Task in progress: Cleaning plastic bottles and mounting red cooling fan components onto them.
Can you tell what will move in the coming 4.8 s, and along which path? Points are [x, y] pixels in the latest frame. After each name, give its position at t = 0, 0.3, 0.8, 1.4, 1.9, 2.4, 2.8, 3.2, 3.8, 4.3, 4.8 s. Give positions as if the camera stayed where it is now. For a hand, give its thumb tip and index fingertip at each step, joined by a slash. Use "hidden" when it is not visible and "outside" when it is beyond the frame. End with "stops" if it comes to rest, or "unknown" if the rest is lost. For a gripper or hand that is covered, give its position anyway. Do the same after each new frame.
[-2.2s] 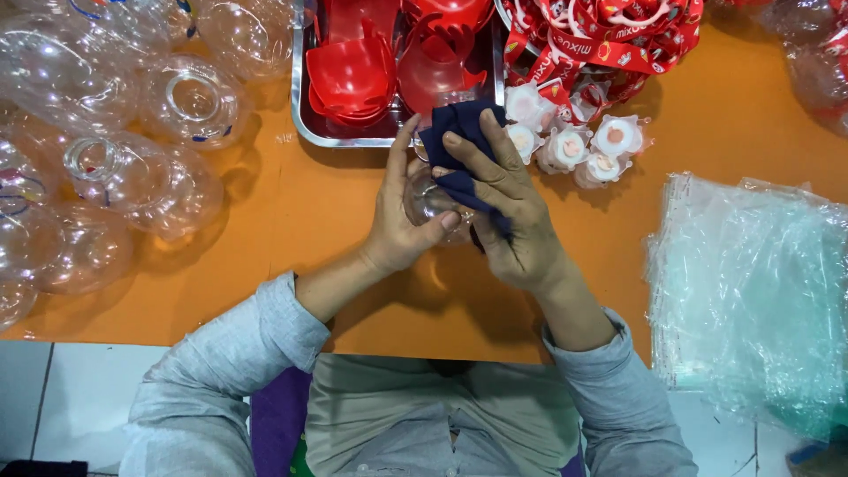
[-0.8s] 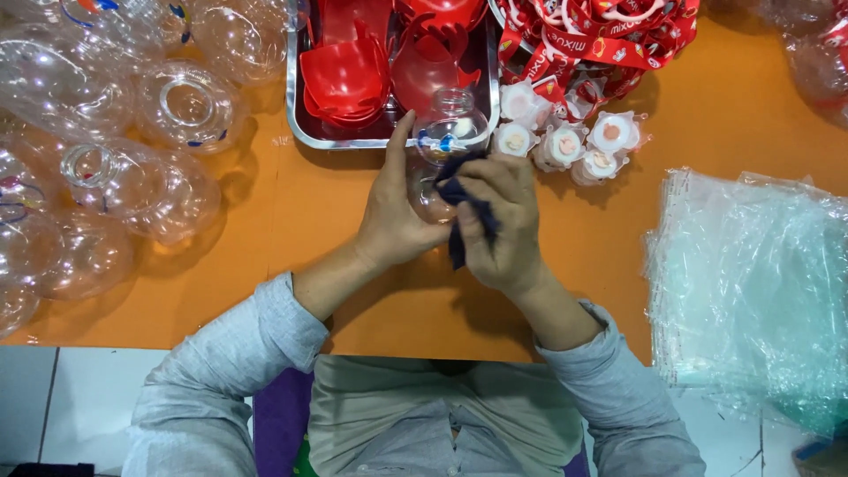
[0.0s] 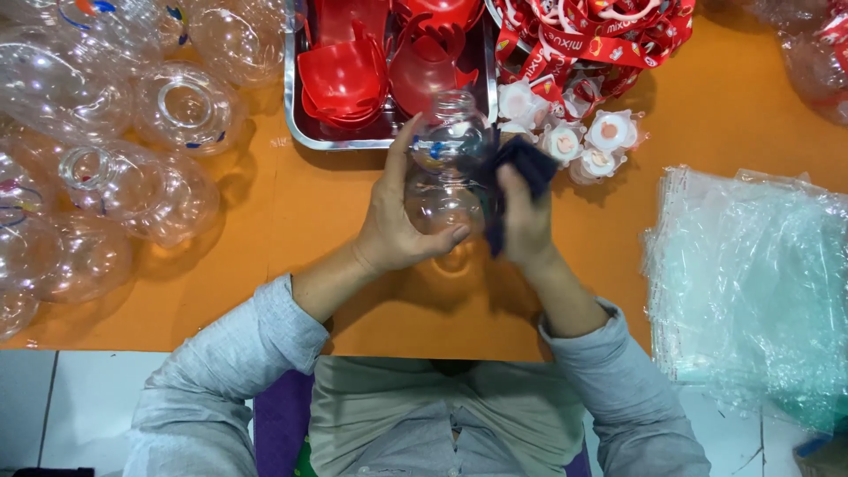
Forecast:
clear snowman-shaped plastic bottle: [449, 172] [473, 192] [461, 181] [472, 211] [474, 203] [482, 232] [488, 247] [485, 244] [436, 189] [437, 169] [445, 160]
navy blue cloth: [514, 179] [536, 145] [522, 179] [520, 178] [529, 175] [542, 176] [542, 202] [499, 199] [464, 179] [498, 175] [496, 181]
left hand: [473, 235]/[420, 114] [486, 255]/[439, 122] [479, 244]/[427, 116] [473, 281]/[438, 126] [483, 267]/[424, 112] [440, 256]/[462, 141] [436, 251]/[492, 191] [460, 252]/[483, 189] [459, 245]/[424, 126] [467, 232]/[404, 117] [482, 224]/[421, 116]
right hand: [502, 168]/[497, 161] [567, 124]/[520, 107] [529, 137]/[516, 106] [536, 153]/[494, 130] [549, 142]/[473, 145] [576, 125]/[467, 169] [580, 152]/[475, 198] [497, 195]/[496, 206] [463, 233]/[443, 187] [493, 194]/[475, 157] [485, 201]/[485, 157]

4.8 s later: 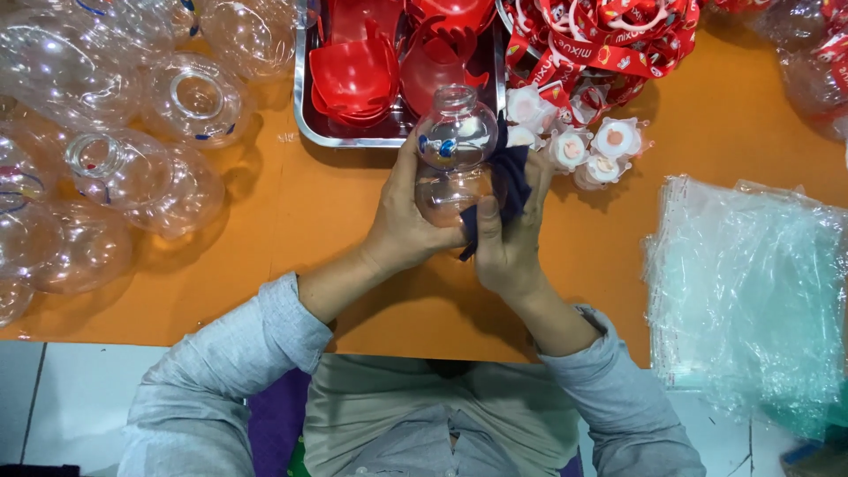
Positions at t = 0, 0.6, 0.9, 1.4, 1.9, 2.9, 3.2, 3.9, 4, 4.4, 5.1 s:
clear snowman-shaped plastic bottle: [454, 159] [439, 142] [445, 160] [462, 167] [449, 159] [464, 170] [478, 157] [469, 162] stops
navy blue cloth: [505, 182] [467, 175] [491, 188] [505, 174] [500, 183] [500, 195] [504, 188] [516, 180] stops
left hand: [488, 224]/[432, 115] [481, 221]/[419, 114] [478, 239]/[441, 135] [483, 237]/[432, 116] [467, 231]/[435, 129] [439, 221]/[452, 138] [422, 183]/[450, 132] [446, 187]/[422, 144] [437, 170]/[423, 135] [457, 200]/[431, 115] [448, 183]/[453, 138]
right hand: [494, 201]/[494, 158] [469, 229]/[437, 184] [500, 203]/[488, 157] [529, 168]/[512, 129] [507, 183]/[501, 138] [515, 183]/[477, 167] [526, 175]/[488, 157] [513, 177]/[476, 190] [506, 179]/[471, 188] [497, 188]/[467, 163] [483, 182]/[472, 187]

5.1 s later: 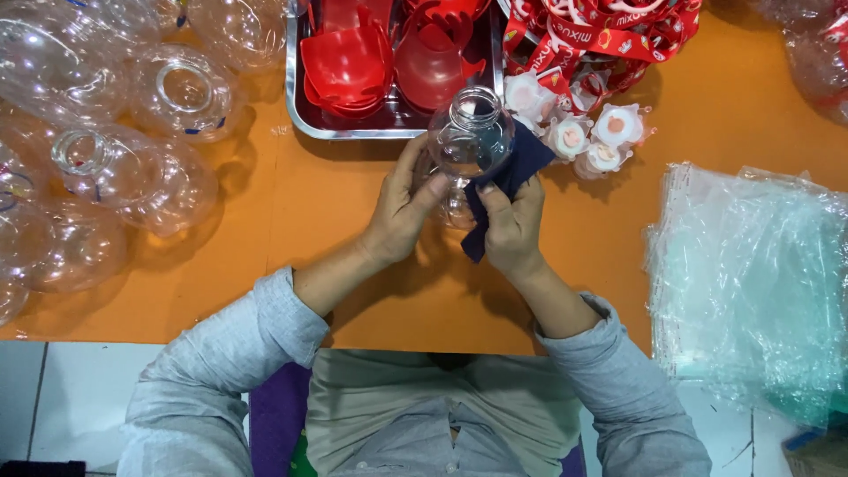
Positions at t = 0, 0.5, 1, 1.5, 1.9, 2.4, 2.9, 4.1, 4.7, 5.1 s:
clear snowman-shaped plastic bottle: [465, 152] [466, 170] [447, 143] [458, 193] [467, 187] [475, 188] [471, 186] [446, 163] [451, 176] [459, 178]
navy blue cloth: [510, 170] [516, 171] [490, 181] [505, 160] [496, 190] [508, 184] [512, 183] [511, 178] [495, 207] [516, 187]
left hand: [446, 175]/[451, 129] [469, 217]/[447, 145] [443, 180]/[425, 138] [446, 246]/[438, 148] [476, 240]/[437, 139] [492, 244]/[453, 135] [492, 237]/[450, 135] [429, 172]/[459, 150] [411, 180]/[470, 167] [422, 176]/[470, 171]
right hand: [482, 174]/[471, 179] [505, 162]/[480, 173] [450, 204]/[470, 159] [524, 160]/[483, 158] [507, 179]/[507, 140] [529, 139]/[489, 147] [528, 146]/[487, 144] [500, 188]/[496, 158] [492, 253]/[473, 182] [543, 167]/[493, 147]

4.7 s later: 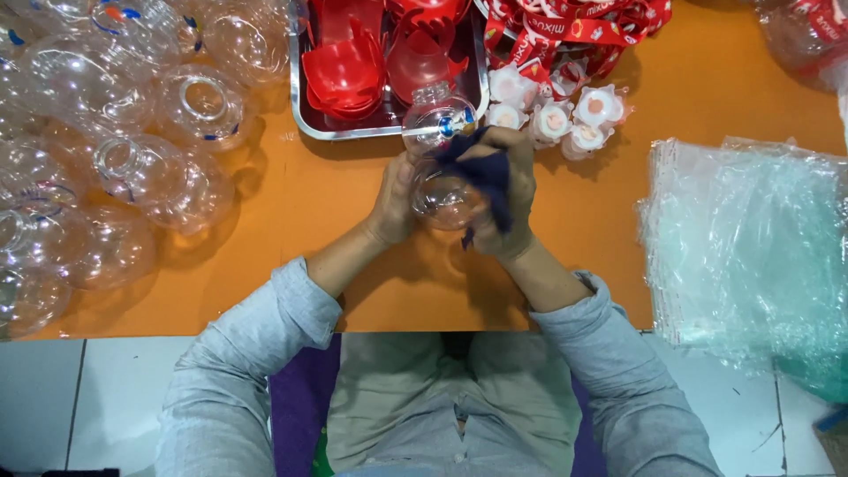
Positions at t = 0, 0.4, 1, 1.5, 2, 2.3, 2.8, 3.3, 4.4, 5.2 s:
clear snowman-shaped plastic bottle: [443, 156] [451, 159] [447, 157] [452, 156] [458, 152] [474, 138] [451, 155] [476, 135] [474, 165] [461, 172]
navy blue cloth: [482, 175] [503, 161] [495, 169] [485, 173] [519, 165] [521, 157] [507, 160] [527, 146] [533, 166] [520, 183]
left hand: [406, 160]/[461, 149] [416, 157]/[462, 154] [434, 162]/[451, 164] [467, 197]/[456, 139] [428, 183]/[448, 122] [418, 143]/[449, 132] [456, 195]/[448, 135] [453, 168]/[448, 138] [502, 237]/[472, 163] [493, 241]/[459, 160]
right hand: [481, 215]/[462, 157] [526, 139]/[479, 126] [479, 195]/[485, 148] [477, 218]/[471, 165] [465, 199]/[477, 138] [443, 210]/[516, 139] [436, 221]/[494, 148] [461, 219]/[513, 144] [542, 163]/[513, 150] [562, 193]/[508, 153]

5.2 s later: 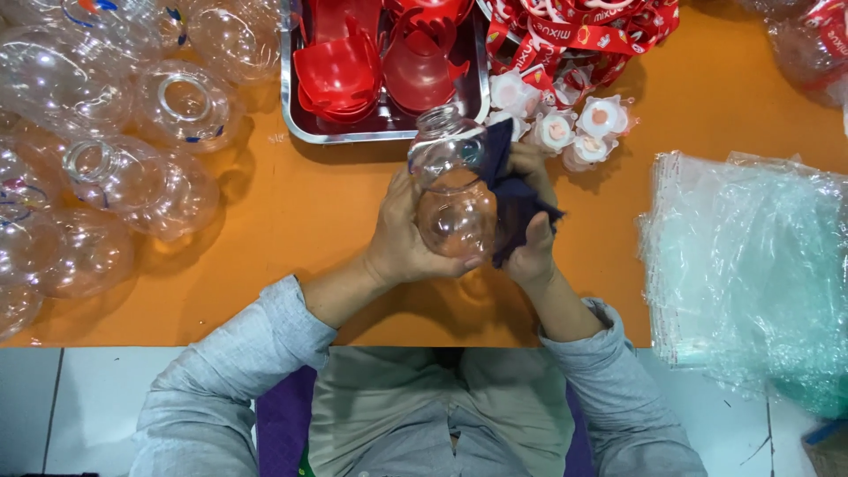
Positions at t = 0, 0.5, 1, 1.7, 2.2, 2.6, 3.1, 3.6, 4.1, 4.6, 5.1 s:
clear snowman-shaped plastic bottle: [452, 186] [453, 192] [468, 180] [455, 166] [441, 169] [460, 182] [466, 183] [460, 179] [456, 178] [439, 172] [357, 168]
navy blue cloth: [514, 201] [554, 210] [537, 202] [512, 190] [497, 218] [531, 219] [504, 231] [528, 222] [521, 223] [550, 239] [550, 239]
left hand: [484, 260]/[450, 173] [491, 267]/[446, 151] [497, 232]/[452, 132] [476, 233]/[433, 132] [460, 229]/[427, 155] [474, 232]/[432, 144] [477, 238]/[432, 144] [473, 226]/[425, 141] [471, 224]/[420, 127] [451, 221]/[412, 132] [375, 210]/[315, 130]
right hand: [557, 217]/[502, 169] [543, 145]/[468, 146] [541, 156]/[497, 129] [450, 195]/[488, 158] [458, 208]/[474, 196] [513, 206]/[528, 208] [470, 257]/[497, 205] [525, 208]/[540, 198] [496, 223]/[530, 194] [462, 239]/[471, 191] [430, 188]/[427, 157]

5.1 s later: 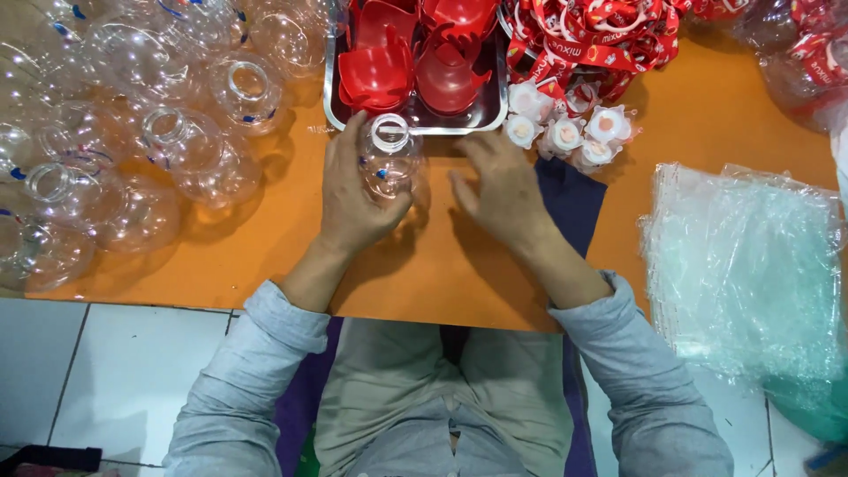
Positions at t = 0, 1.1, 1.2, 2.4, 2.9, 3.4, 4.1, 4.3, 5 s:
navy blue cloth: [571, 205] [571, 205] [571, 205] [576, 185] [559, 201] [560, 195] [547, 134] [544, 143] [527, 153]
red curved plastic component: [449, 80] [444, 55] [445, 52] [509, 183] [494, 175] [501, 178] [515, 199] [508, 200] hidden
left hand: [407, 190]/[364, 112] [411, 188]/[365, 124] [410, 187]/[363, 123] [515, 189]/[520, 189] [507, 186]/[510, 195] [503, 194]/[514, 191] [512, 221]/[532, 214] [516, 218]/[538, 221] [520, 237]/[519, 248]
right hand: [455, 177]/[454, 149] [421, 83]/[428, 94] [423, 80]/[431, 91] [558, 204]/[568, 189] [577, 210]/[573, 202] [519, 230]/[550, 189] [549, 198]/[538, 156] [531, 220]/[532, 173] [517, 206]/[505, 170]

